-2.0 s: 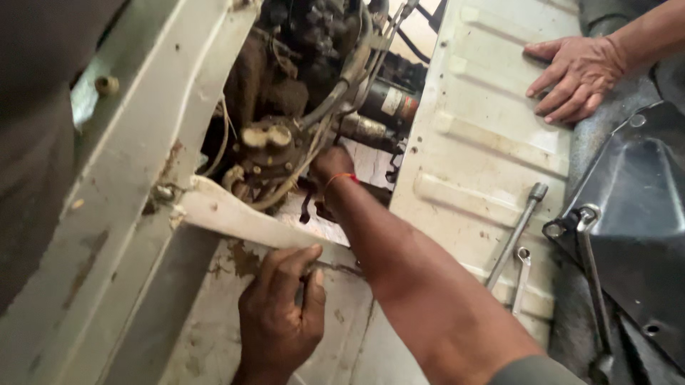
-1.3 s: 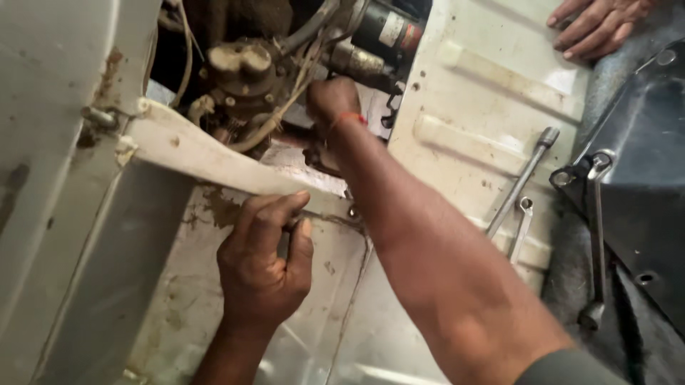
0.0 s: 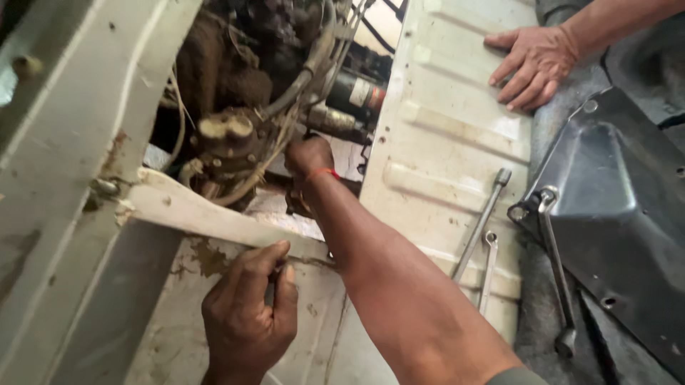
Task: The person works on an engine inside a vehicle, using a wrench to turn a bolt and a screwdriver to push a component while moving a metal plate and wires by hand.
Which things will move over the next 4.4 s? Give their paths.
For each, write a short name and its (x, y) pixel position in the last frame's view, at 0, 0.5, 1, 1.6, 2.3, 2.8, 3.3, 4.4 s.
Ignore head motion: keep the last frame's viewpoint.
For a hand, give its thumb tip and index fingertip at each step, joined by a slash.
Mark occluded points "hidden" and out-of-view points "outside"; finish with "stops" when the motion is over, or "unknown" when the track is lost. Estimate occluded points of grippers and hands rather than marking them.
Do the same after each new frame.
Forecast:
double-ended ring wrench: hidden (304, 151) (292, 171) (289, 177) (285, 182) (305, 145) (304, 148) hidden

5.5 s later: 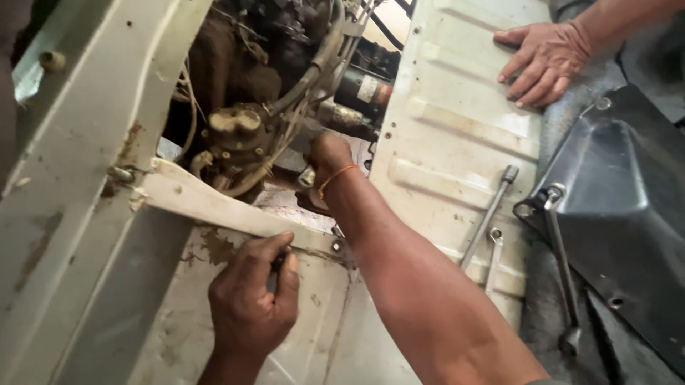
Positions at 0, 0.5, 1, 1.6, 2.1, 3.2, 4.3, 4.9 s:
double-ended ring wrench: (310, 171) (392, 166) (411, 61) (414, 62) (405, 62) (409, 64) (414, 72) (405, 84)
left hand: (291, 256)/(286, 234) (310, 167)/(312, 153) (298, 104)/(301, 105) (293, 109)/(309, 94) (299, 109)/(318, 94) (296, 108)/(315, 91) (291, 113)/(306, 100) (289, 116)/(304, 104)
right hand: (315, 134)/(311, 137) (389, 164)/(374, 155) (394, 74)/(397, 68) (392, 73)/(393, 70) (387, 73)/(386, 70) (391, 76)/(391, 75) (402, 66)/(391, 55) (411, 60)/(399, 50)

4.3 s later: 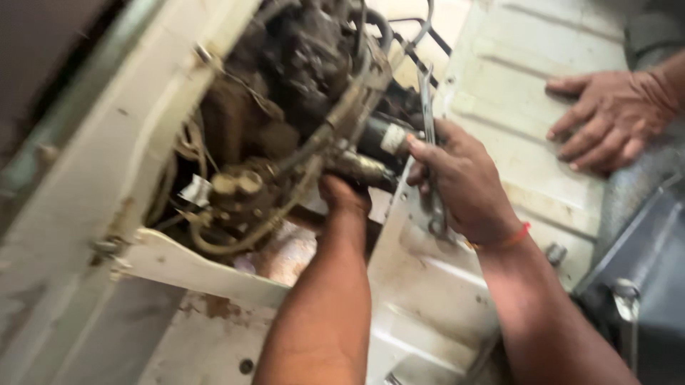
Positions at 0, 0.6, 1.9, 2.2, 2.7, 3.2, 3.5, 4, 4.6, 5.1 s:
double-ended ring wrench: (431, 148) (423, 156) (448, 163) (445, 165) (444, 168) (444, 173) (442, 173) (446, 169) (445, 170) (448, 163)
left hand: (321, 161)/(337, 146) (320, 162)/(337, 148) (331, 155)/(335, 149) (332, 154)/(338, 146) (320, 149)/(334, 140) (334, 157)/(342, 145) (338, 157)/(345, 144) (319, 140)/(330, 132) stops
right hand: (415, 144)/(407, 128) (427, 134)/(419, 117) (448, 152)/(446, 137) (448, 154)/(447, 135) (446, 155)/(442, 144) (440, 158)/(440, 151) (443, 158)/(440, 147) (443, 153)/(445, 152) (440, 151)/(441, 150) (446, 142)/(448, 148)

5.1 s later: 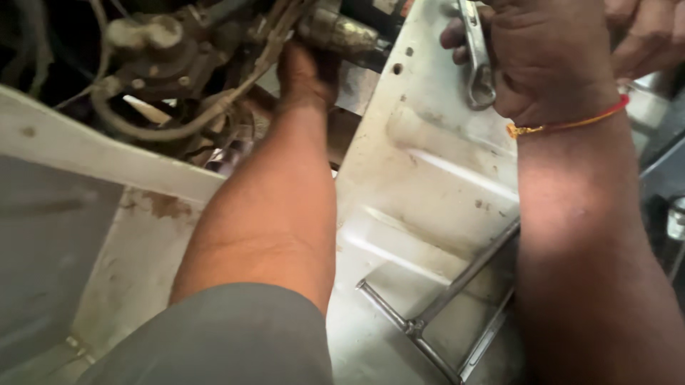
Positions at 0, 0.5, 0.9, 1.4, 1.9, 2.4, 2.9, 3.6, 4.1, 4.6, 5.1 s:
double-ended ring wrench: (469, 17) (474, 21) (472, 21) (473, 26) (462, 30) outside (356, 53) (357, 156) (357, 113) (357, 99) (353, 104)
left hand: (304, 31)/(315, 26) (303, 37)/(311, 29) (314, 29)/(328, 17) (322, 40)/(331, 26) (292, 39)/(298, 35) (257, 72)/(265, 49) outside unknown
right hand: outside outside outside outside outside outside outside (310, 162)/(291, 85) (335, 127)/(350, 119) (344, 72)/(340, 83) (347, 76)/(342, 92)

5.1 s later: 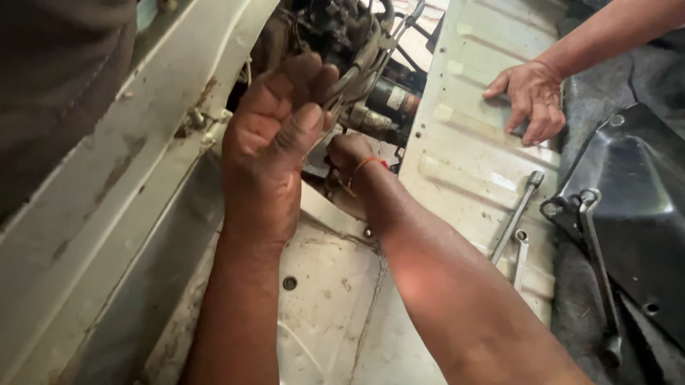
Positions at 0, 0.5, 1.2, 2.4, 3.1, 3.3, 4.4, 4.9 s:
double-ended ring wrench: (335, 166) (334, 165) (322, 176) (330, 179) hidden hidden hidden hidden
left hand: (313, 112)/(306, 62) (327, 120)/(322, 66) (329, 124)/(319, 83) (317, 124)/(313, 82) (325, 129)/(316, 81) (323, 129)/(317, 82) (327, 128)/(321, 82) (326, 129)/(321, 87)
right hand: (332, 149)/(328, 158) (317, 145)/(316, 151) (299, 133)/(298, 136) (318, 130)/(316, 138) (311, 123)/(309, 131) (313, 126)/(309, 133) unknown

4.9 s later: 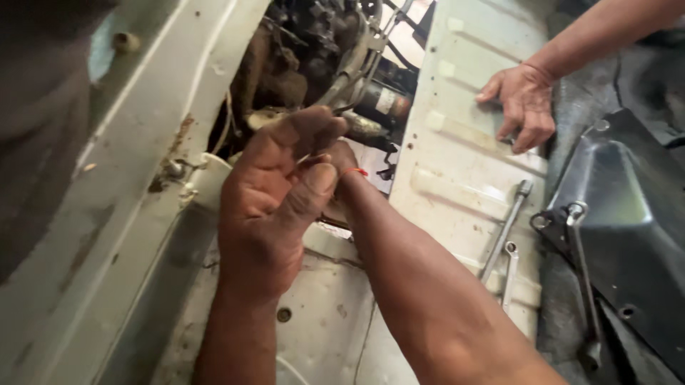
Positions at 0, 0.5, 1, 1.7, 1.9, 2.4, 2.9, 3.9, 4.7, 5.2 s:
small metal bolt: (310, 158) (312, 163) (325, 161) hidden hidden hidden hidden hidden hidden hidden
left hand: (328, 168)/(320, 112) (330, 175)/(322, 119) (340, 178)/(337, 126) (326, 156)/(317, 101) (328, 159)/(322, 106) (335, 157)/(332, 106) (325, 161)/(325, 109) (335, 160)/(331, 114) (346, 169)/(338, 120) (360, 174)/(350, 127)

